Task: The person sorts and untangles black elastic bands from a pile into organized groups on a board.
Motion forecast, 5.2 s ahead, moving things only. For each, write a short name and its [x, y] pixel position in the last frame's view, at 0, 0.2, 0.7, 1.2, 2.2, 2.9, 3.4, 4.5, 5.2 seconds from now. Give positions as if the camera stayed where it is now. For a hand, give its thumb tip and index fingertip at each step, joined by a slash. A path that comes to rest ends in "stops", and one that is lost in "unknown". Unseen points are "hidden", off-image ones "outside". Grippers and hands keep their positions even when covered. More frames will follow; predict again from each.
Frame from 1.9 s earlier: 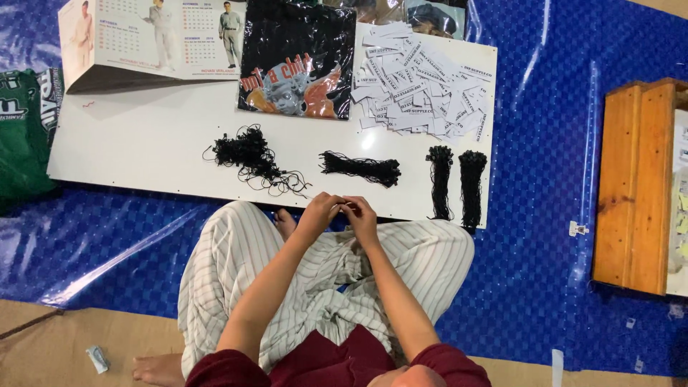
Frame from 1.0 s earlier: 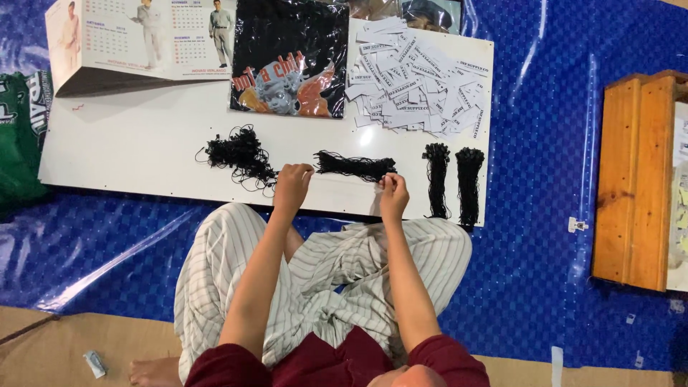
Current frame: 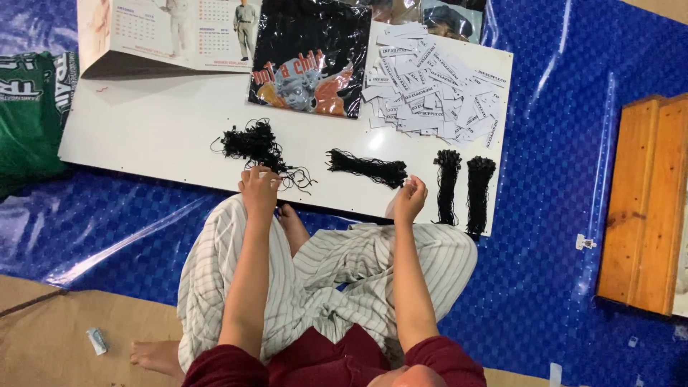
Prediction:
black elastic string: hidden hidden [291, 176] [328, 194] [361, 183] [372, 168] hidden hidden hidden
black elastic string: hidden hidden hidden hidden hidden hidden hidden [332, 191] [367, 171]
left hand: [279, 183]/[277, 181] [278, 181]/[276, 179] [288, 179]/[286, 178] [339, 198]/[337, 195] [330, 184]/[331, 183] [339, 162]/[339, 154] [289, 162]/[285, 161] [341, 195]/[340, 193] [330, 168]/[329, 166]
right hand: [409, 183]/[413, 177] [408, 184]/[412, 177] [406, 186]/[410, 179] [341, 199]/[339, 189] [394, 181]/[392, 182] [401, 174]/[407, 171] [402, 178]/[408, 175] [342, 195]/[343, 188] [403, 177]/[405, 175]

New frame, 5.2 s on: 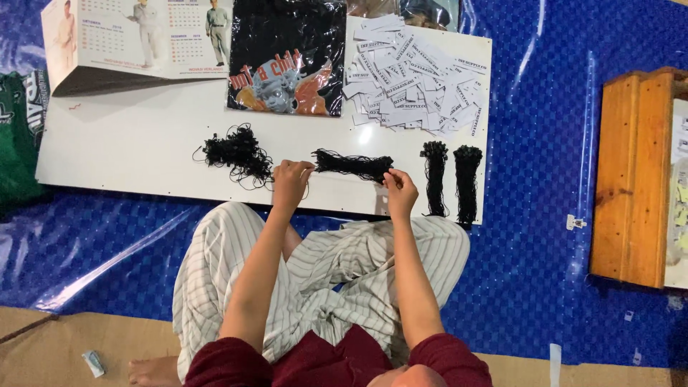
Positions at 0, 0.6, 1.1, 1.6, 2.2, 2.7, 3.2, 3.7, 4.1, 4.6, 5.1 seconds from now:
black elastic string: hidden hidden hidden hidden hidden hidden hidden [306, 187] [332, 199] [350, 189] [352, 168]
left hand: [313, 169]/[312, 168] [305, 165]/[304, 164] [256, 182]/[256, 182] [268, 179]/[262, 176] [260, 177]/[257, 173] [271, 177]/[268, 174] [271, 174]/[268, 173] [322, 191]/[322, 188] [339, 201]/[339, 196] [327, 195]/[327, 191] [317, 166]/[316, 164]
right hand: [388, 173]/[389, 171] [389, 172]/[395, 169] [389, 178]/[396, 173] [386, 181]/[392, 176] [387, 182]/[392, 177] [386, 180]/[392, 177] [387, 181]/[391, 177] [362, 187]/[364, 180] [349, 194]/[347, 193] [374, 188]/[373, 185] [392, 172]/[391, 169]

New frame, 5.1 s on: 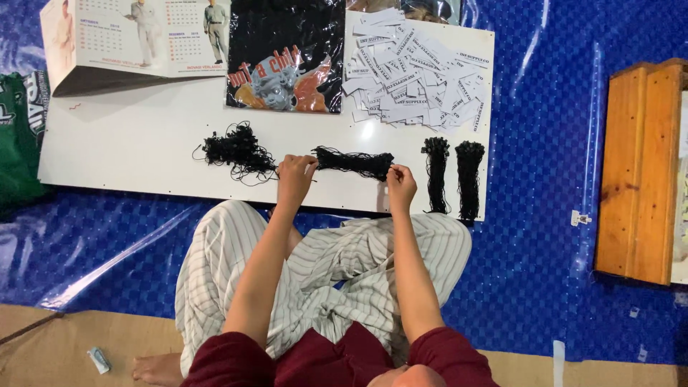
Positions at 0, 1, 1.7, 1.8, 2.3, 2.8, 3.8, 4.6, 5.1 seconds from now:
black elastic string: hidden [313, 187] [332, 206] [332, 203] [338, 170] [354, 162] hidden hidden hidden
black elastic string: hidden hidden hidden hidden hidden hidden [274, 171] [327, 198] [345, 178]
left hand: [317, 165]/[315, 163] [336, 198]/[335, 197] [340, 202]/[340, 200] [336, 197]/[336, 194] [304, 167]/[303, 160] [323, 159]/[318, 157] [279, 171]/[278, 167] [335, 201]/[334, 198] [308, 179]/[306, 177]
right hand: [392, 170]/[392, 167] [376, 184]/[376, 176] [326, 209]/[321, 209] [323, 216]/[325, 213] [371, 179]/[369, 174] [387, 165]/[389, 163] [387, 179]/[389, 175] [339, 196]/[338, 196] [388, 173]/[385, 174]

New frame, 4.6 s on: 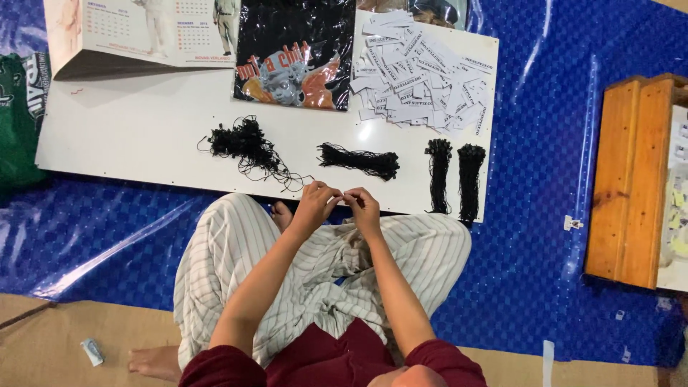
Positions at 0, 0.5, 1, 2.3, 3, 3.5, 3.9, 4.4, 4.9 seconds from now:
black elastic string: [333, 195] [351, 175] [361, 160] hidden hidden hidden hidden hidden hidden
black elastic string: hidden hidden hidden [334, 197] [347, 181] [360, 161] hidden hidden hidden
left hand: [341, 197]/[341, 195] [314, 175]/[312, 173] [328, 157]/[325, 155] [344, 203]/[345, 198] [311, 178]/[309, 175] [326, 161]/[323, 157] [299, 160]/[294, 156] [269, 164]/[265, 161] [272, 168]/[264, 166]
right hand: [345, 193]/[344, 193] [394, 172]/[390, 173] [398, 164]/[400, 165] [345, 197]/[343, 192] [385, 184]/[386, 182] [395, 162]/[398, 163] [396, 165]/[400, 165] stops

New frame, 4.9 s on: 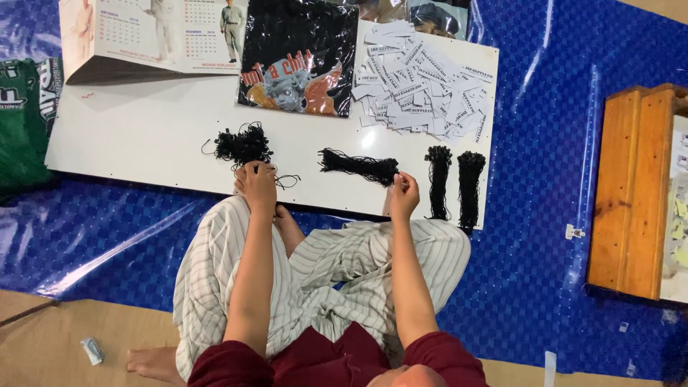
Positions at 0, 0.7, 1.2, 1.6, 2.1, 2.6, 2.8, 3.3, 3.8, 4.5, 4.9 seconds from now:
black elastic string: hidden [332, 197] [351, 179] [361, 166] hidden hidden hidden hidden hidden hidden hidden
black elastic string: hidden hidden hidden hidden hidden hidden hidden [290, 176] [325, 193] [361, 167] [364, 165]
left hand: [274, 172]/[266, 170] [345, 204]/[346, 200] [314, 178]/[314, 174] [328, 164]/[328, 161] [288, 169]/[284, 163] [263, 179]/[261, 175] [263, 179]/[261, 177] [300, 178]/[300, 174] [338, 200]/[335, 198] [329, 166]/[325, 164] [328, 160]/[325, 157]
right hand: [397, 174]/[401, 173] [347, 201]/[347, 197] [387, 183]/[389, 182] [396, 172]/[397, 171] [393, 175]/[399, 173] [389, 181]/[397, 179] [390, 180]/[397, 178] [389, 183]/[397, 180] [338, 196]/[337, 192] [396, 170]/[397, 169] [399, 171]/[402, 169]

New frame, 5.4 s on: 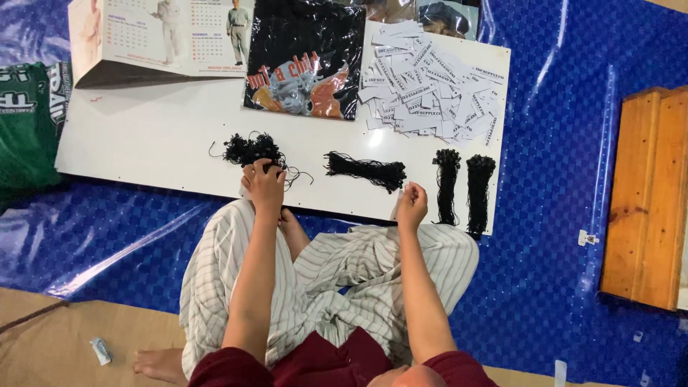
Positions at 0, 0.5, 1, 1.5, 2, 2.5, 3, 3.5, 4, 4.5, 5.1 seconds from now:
black elastic string: hidden hidden [279, 170] [310, 182] [319, 188] [349, 196] [359, 189] [368, 170] hidden hidden hidden
left hand: [285, 175]/[279, 174] [285, 175]/[278, 173] [281, 170]/[281, 170] [318, 188]/[318, 189] [291, 175]/[292, 178] [327, 198]/[321, 188] [323, 188]/[319, 186] [332, 166]/[326, 164] [284, 178]/[281, 174] [282, 170]/[279, 169] [292, 169]/[290, 168]
right hand: [409, 186]/[411, 183] [407, 186]/[409, 183] [411, 190]/[413, 186] [320, 188]/[319, 181] [342, 188]/[340, 184] [375, 197]/[376, 195] [395, 193]/[396, 189] [406, 177]/[410, 174] [408, 186]/[410, 181] stops

